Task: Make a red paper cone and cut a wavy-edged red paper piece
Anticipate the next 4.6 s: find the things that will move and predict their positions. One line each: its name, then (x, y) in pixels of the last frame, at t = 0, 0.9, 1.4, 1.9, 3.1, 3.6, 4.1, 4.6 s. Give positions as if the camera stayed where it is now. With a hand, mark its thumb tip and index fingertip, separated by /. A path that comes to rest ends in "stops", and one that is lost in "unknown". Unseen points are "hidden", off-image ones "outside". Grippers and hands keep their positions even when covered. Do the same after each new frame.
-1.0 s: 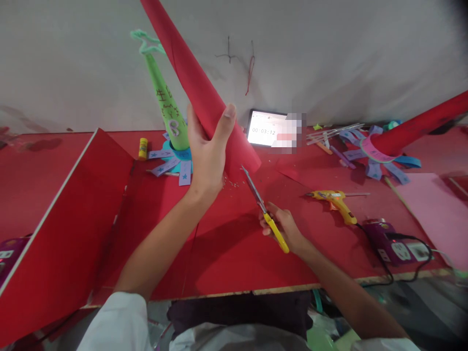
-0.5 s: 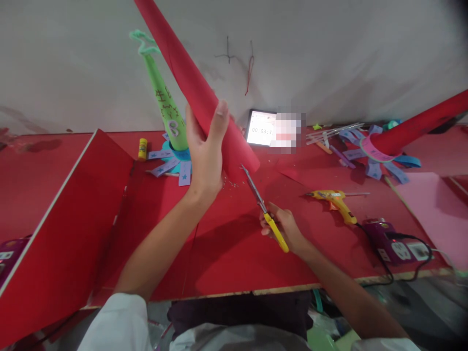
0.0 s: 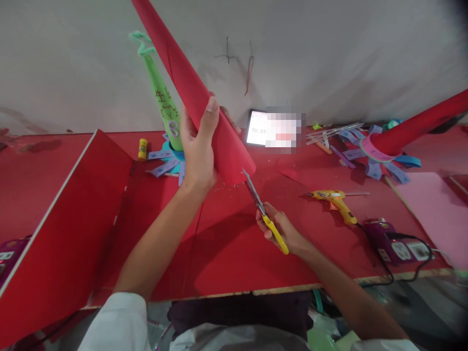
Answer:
red paper cone: (193, 93) (190, 94) (189, 94) (184, 89) (186, 93) (197, 93) (183, 94) (174, 94)
left hand: (219, 91)/(214, 101) (213, 90)/(208, 98) (214, 89)/(207, 102) (218, 87)/(205, 101) (216, 91)/(207, 103) (221, 95)/(211, 77) (202, 81)/(202, 85) (194, 77)/(191, 88)

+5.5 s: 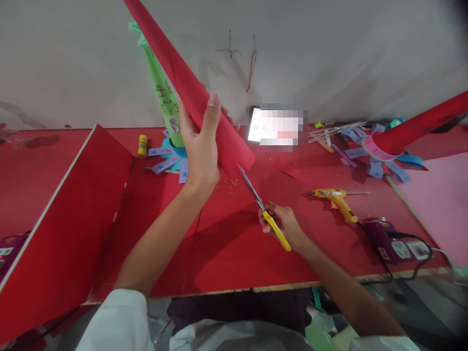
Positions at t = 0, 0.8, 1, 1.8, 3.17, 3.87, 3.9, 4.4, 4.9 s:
red paper cone: (192, 91) (193, 87) (196, 87) (178, 94) (192, 96) stops
left hand: (211, 91)/(208, 89) (213, 78)/(211, 93) (213, 67)/(220, 101) (208, 72)/(197, 98) (214, 92)/(210, 95) (211, 92)/(209, 91) (212, 91)/(209, 92) (214, 93)/(199, 77) (209, 93)/(202, 82)

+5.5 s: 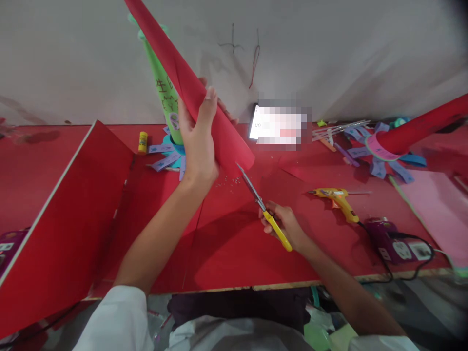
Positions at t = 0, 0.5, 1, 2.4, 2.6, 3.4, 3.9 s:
red paper cone: (192, 91) (190, 90) (187, 88) (214, 100) (216, 100) (226, 104) (238, 100)
scissors with yellow and red handles: (264, 209) (263, 208) (264, 208) (255, 193) (287, 209) stops
left hand: (215, 85)/(209, 83) (211, 85)/(210, 85) (208, 83)/(206, 84) (243, 97)/(228, 102) unknown
right hand: (256, 224)/(264, 220) (254, 224)/(263, 219) (253, 222)/(264, 219) (254, 200)/(252, 200) (238, 201)/(234, 195) (268, 182)/(254, 187) (296, 183)/(268, 177)

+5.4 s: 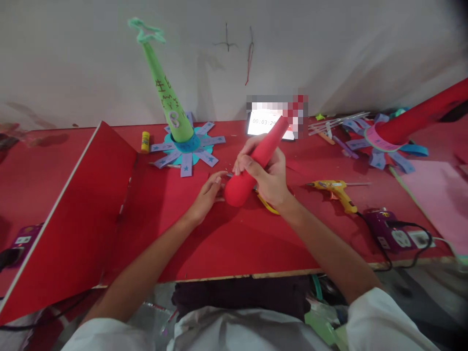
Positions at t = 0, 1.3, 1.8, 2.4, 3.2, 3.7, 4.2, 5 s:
red paper cone: (260, 158) (248, 168) (248, 176) (257, 179) (287, 155) (282, 160) (287, 157) (287, 156)
left hand: (223, 176)/(229, 175) (245, 200)/(242, 178) (248, 204)/(246, 183) (257, 215)/(249, 191) (237, 204)/(240, 194) (229, 196)/(235, 192) (229, 196)/(235, 194) (229, 199)/(236, 196)
right hand: (241, 158)/(245, 157) (227, 177)/(230, 168) (234, 184)/(235, 177) (244, 192)/(243, 179) (269, 177)/(265, 160) (271, 167)/(267, 155) (279, 165)/(274, 153) (280, 165)/(274, 153)

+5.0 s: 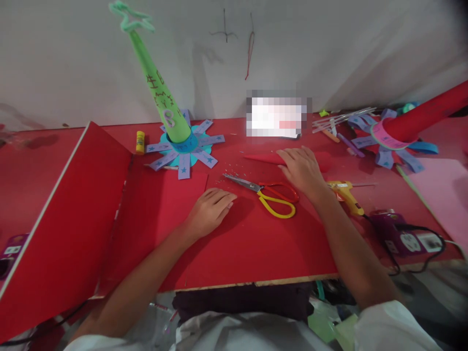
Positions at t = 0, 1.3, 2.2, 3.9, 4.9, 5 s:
red paper sheet: (157, 216) (158, 223) (208, 231) (234, 197) (245, 212) (253, 214)
left hand: (229, 203)/(236, 200) (196, 206)/(206, 185) (248, 244)/(253, 244) (191, 181)/(190, 170) (230, 185)/(227, 192) (242, 188)/(238, 195)
right hand: (282, 165)/(275, 153) (280, 166)/(274, 151) (242, 193)/(230, 198) (265, 177)/(269, 183) (261, 183)/(268, 189) (260, 187)/(262, 193)

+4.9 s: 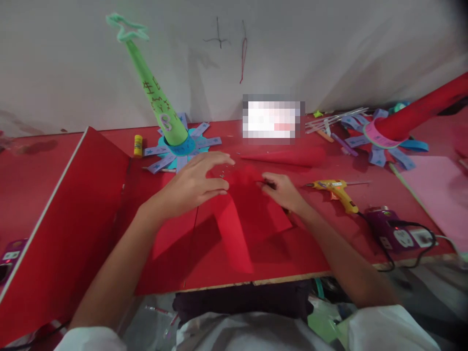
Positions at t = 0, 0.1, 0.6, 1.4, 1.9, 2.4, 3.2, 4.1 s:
red paper sheet: (241, 213) (249, 214) (251, 211) (235, 208) (236, 211) (236, 211) (236, 211) (251, 190)
left hand: (226, 186)/(224, 193) (237, 189)/(234, 195) (237, 177)/(245, 173) (241, 181)/(243, 184) (246, 183)/(237, 189) (246, 184)/(236, 189) (246, 183)/(233, 190) (233, 172)/(233, 176)
right hand: (257, 183)/(265, 190) (256, 188)/(258, 194) (268, 170)/(254, 184) (253, 184)/(255, 190) (259, 178)/(259, 184) (259, 178)/(260, 185) (259, 178)/(261, 186) (279, 163)/(277, 169)

